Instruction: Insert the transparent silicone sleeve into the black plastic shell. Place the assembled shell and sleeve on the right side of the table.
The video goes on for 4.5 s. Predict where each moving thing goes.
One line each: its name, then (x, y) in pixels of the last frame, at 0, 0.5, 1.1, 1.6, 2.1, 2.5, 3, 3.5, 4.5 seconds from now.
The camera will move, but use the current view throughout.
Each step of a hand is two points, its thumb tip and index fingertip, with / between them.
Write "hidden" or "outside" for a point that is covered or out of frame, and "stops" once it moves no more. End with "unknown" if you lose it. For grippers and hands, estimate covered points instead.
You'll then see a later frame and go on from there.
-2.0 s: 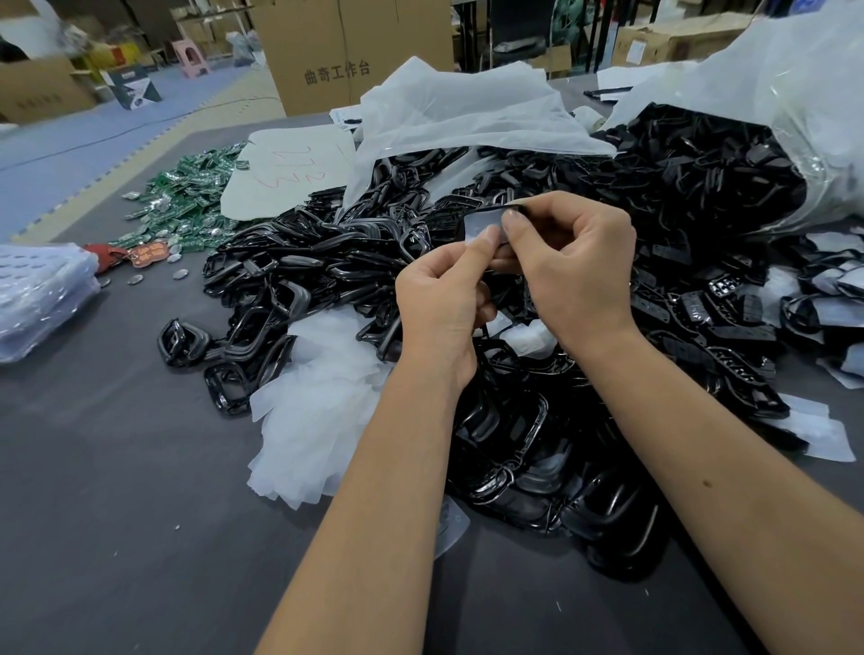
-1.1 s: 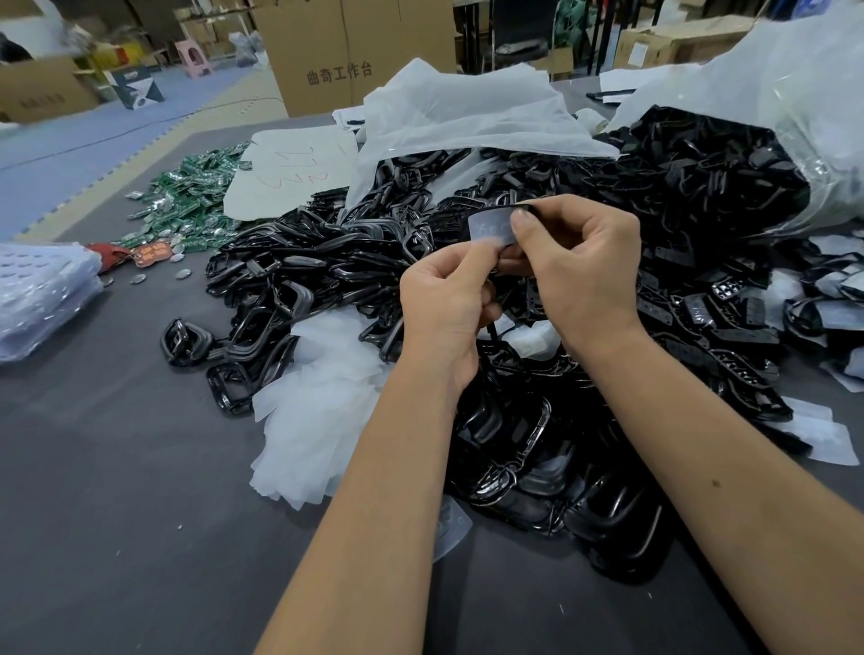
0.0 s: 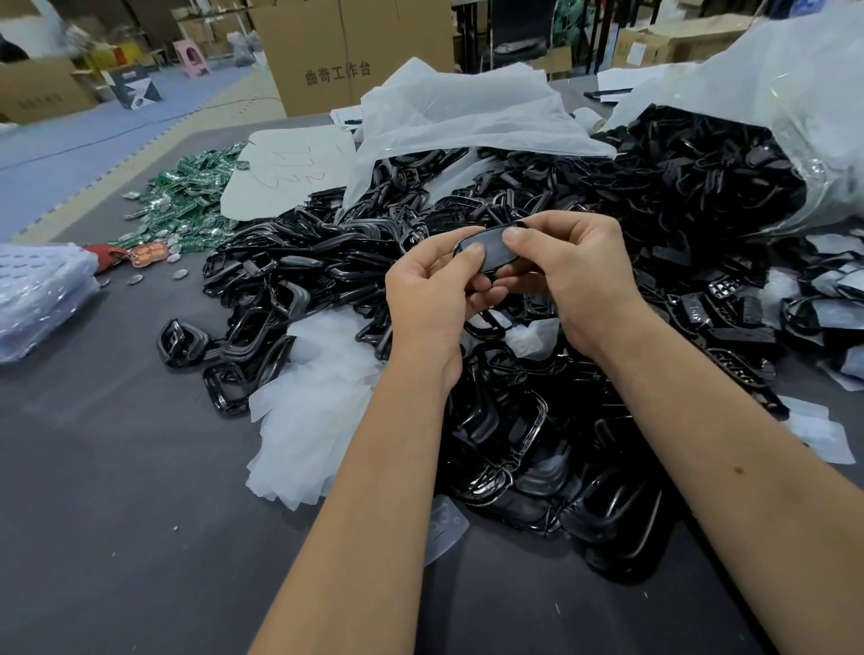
black plastic key fob shell: (489, 250) (488, 252) (486, 262) (486, 259) (490, 258) (490, 261) (476, 248) (482, 242) (720, 257)
left hand: (477, 258)/(485, 241) (472, 255)/(484, 244) (475, 254)/(481, 251) (466, 263)/(483, 250) (486, 260)/(487, 257) (482, 265)/(480, 252) (440, 216)/(460, 249) (463, 241)/(471, 242) (688, 269)/(702, 255)
right hand: (508, 237)/(502, 246) (496, 243)/(499, 251) (493, 252)/(492, 262) (495, 250)/(496, 258) (502, 252)/(499, 259) (517, 249)/(500, 256) (494, 253)/(487, 244) (509, 245)/(494, 242) (746, 276)/(729, 229)

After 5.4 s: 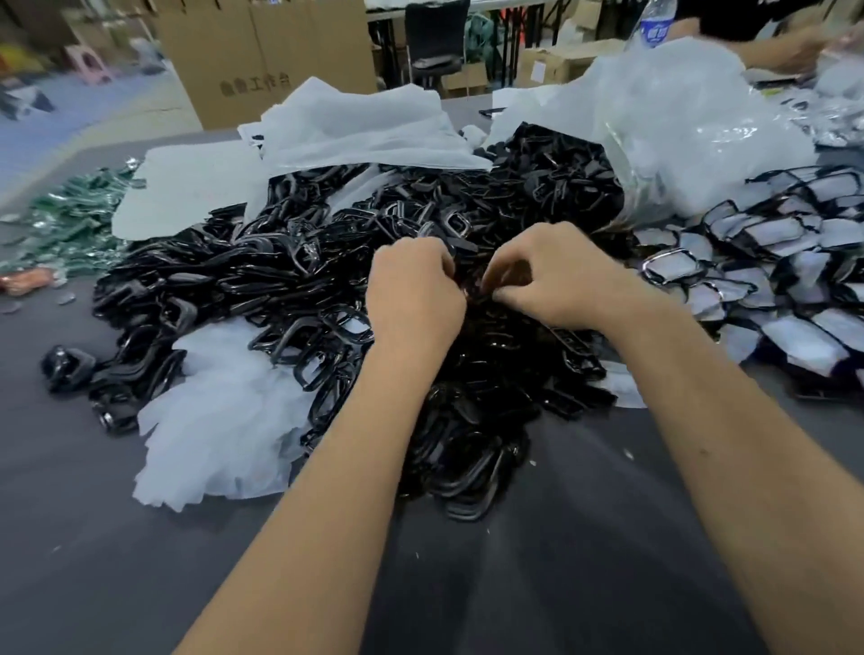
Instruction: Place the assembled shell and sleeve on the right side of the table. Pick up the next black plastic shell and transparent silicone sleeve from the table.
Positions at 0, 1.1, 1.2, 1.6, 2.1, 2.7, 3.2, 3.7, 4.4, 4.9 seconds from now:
black plastic key fob shell: hidden (340, 282) (339, 283) (345, 281) (353, 278) (346, 285) (353, 281) (347, 274) (335, 261) (339, 255)
black button insert: hidden (355, 275) (352, 276) (362, 275) (368, 250) (353, 282) (357, 279) (351, 273) (338, 260) (340, 254)
transparent silicone sleeve: hidden hidden hidden hidden hidden hidden (404, 336) (404, 343) (407, 344) (388, 288)
left hand: (437, 278)/(449, 270) (325, 293)/(338, 268) (331, 293)/(343, 269) (328, 287)/(341, 272) (330, 293)/(344, 274) (332, 296)/(347, 277) (349, 287)/(348, 271) (338, 281)/(335, 267) (330, 272)/(322, 259) (331, 269)/(323, 253)
right hand: (505, 292)/(483, 293) (367, 275)/(372, 273) (365, 274)/(371, 275) (375, 270)/(373, 273) (380, 255)/(367, 246) (356, 281)/(368, 274) (368, 269)/(394, 279) (388, 349)/(397, 337) (388, 350)/(387, 331) (388, 283)/(399, 277)

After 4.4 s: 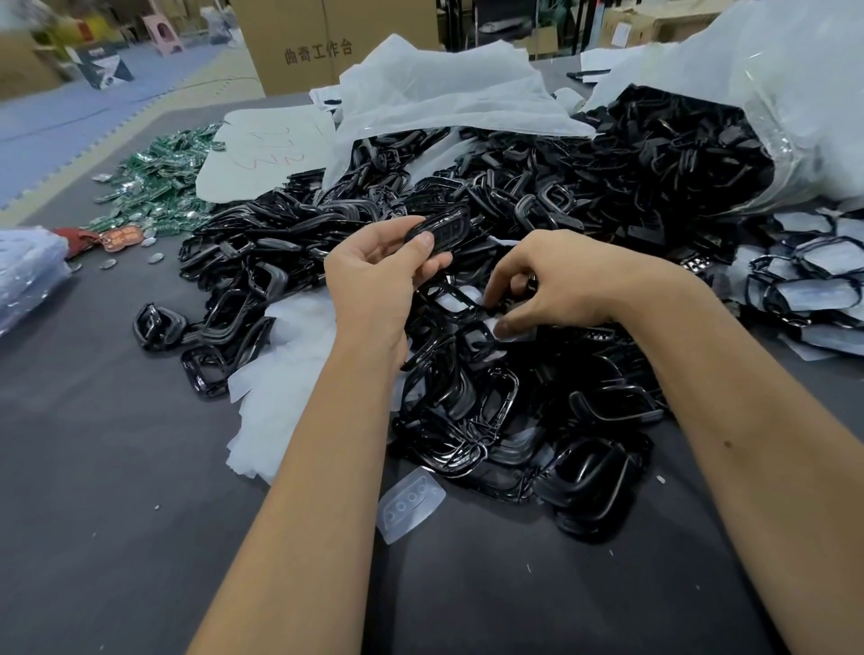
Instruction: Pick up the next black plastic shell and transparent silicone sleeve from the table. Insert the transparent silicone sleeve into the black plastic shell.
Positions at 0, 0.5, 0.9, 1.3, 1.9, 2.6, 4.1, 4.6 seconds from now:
black plastic key fob shell: (439, 231) (445, 224) (435, 226) (441, 239) (444, 242) (460, 239) (467, 237) (463, 245)
transparent silicone sleeve: (508, 328) (494, 264) (499, 237) (495, 190) (462, 240) (467, 235) (467, 236) (463, 244)
left hand: (431, 243)/(425, 227) (435, 239)/(428, 221) (426, 240)/(420, 224) (431, 249)/(428, 232) (443, 240)/(443, 218) (434, 241)/(455, 212) (462, 240)/(460, 226) (454, 246)/(454, 233)
right hand: (486, 333)/(485, 312) (493, 258)/(508, 253) (505, 231)/(500, 199) (500, 205)/(497, 183) (462, 222)/(485, 228) (473, 210)/(491, 225) (471, 226)/(484, 233) (480, 229)/(480, 246)

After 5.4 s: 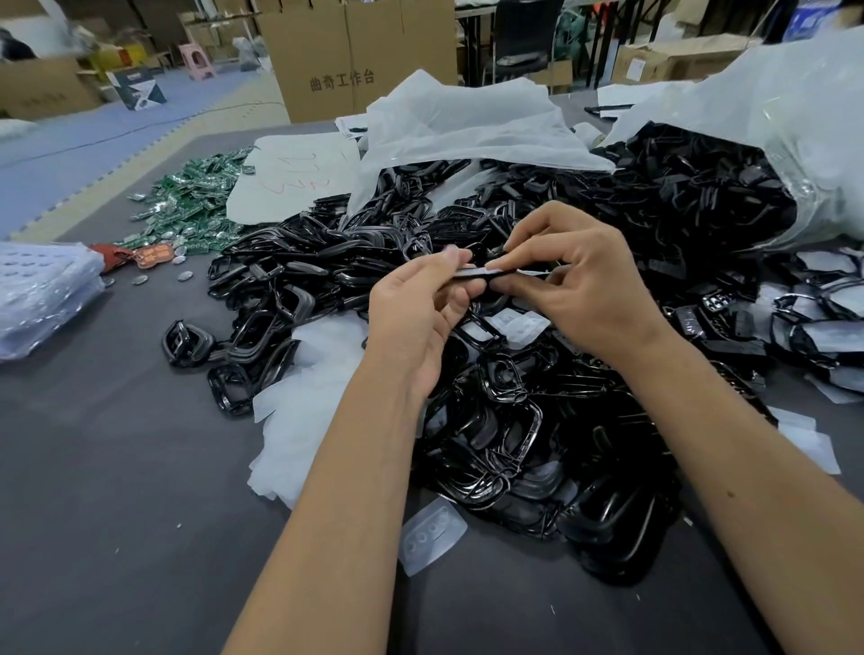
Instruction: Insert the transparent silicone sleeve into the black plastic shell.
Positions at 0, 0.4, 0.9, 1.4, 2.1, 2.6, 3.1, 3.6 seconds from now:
black plastic key fob shell: (489, 274) (482, 245) (489, 245) (493, 250) (508, 245) (521, 253) (587, 245) hidden
black button insert: hidden (485, 246) (491, 247) (494, 250) (508, 245) hidden hidden hidden
transparent silicone sleeve: (486, 271) hidden hidden hidden hidden (530, 253) (593, 242) hidden
left hand: (454, 254)/(468, 259) (464, 253)/(471, 247) (467, 249)/(473, 247) (475, 254)/(467, 220) (492, 264)/(493, 222) (503, 297)/(515, 249) (568, 274)/(596, 219) (838, 311)/outside
right hand: (493, 281)/(493, 269) (508, 251)/(498, 258) (518, 252)/(513, 240) (523, 266)/(513, 231) (534, 239)/(510, 240) (518, 275)/(524, 233) (577, 265)/(587, 232) (836, 297)/(858, 253)

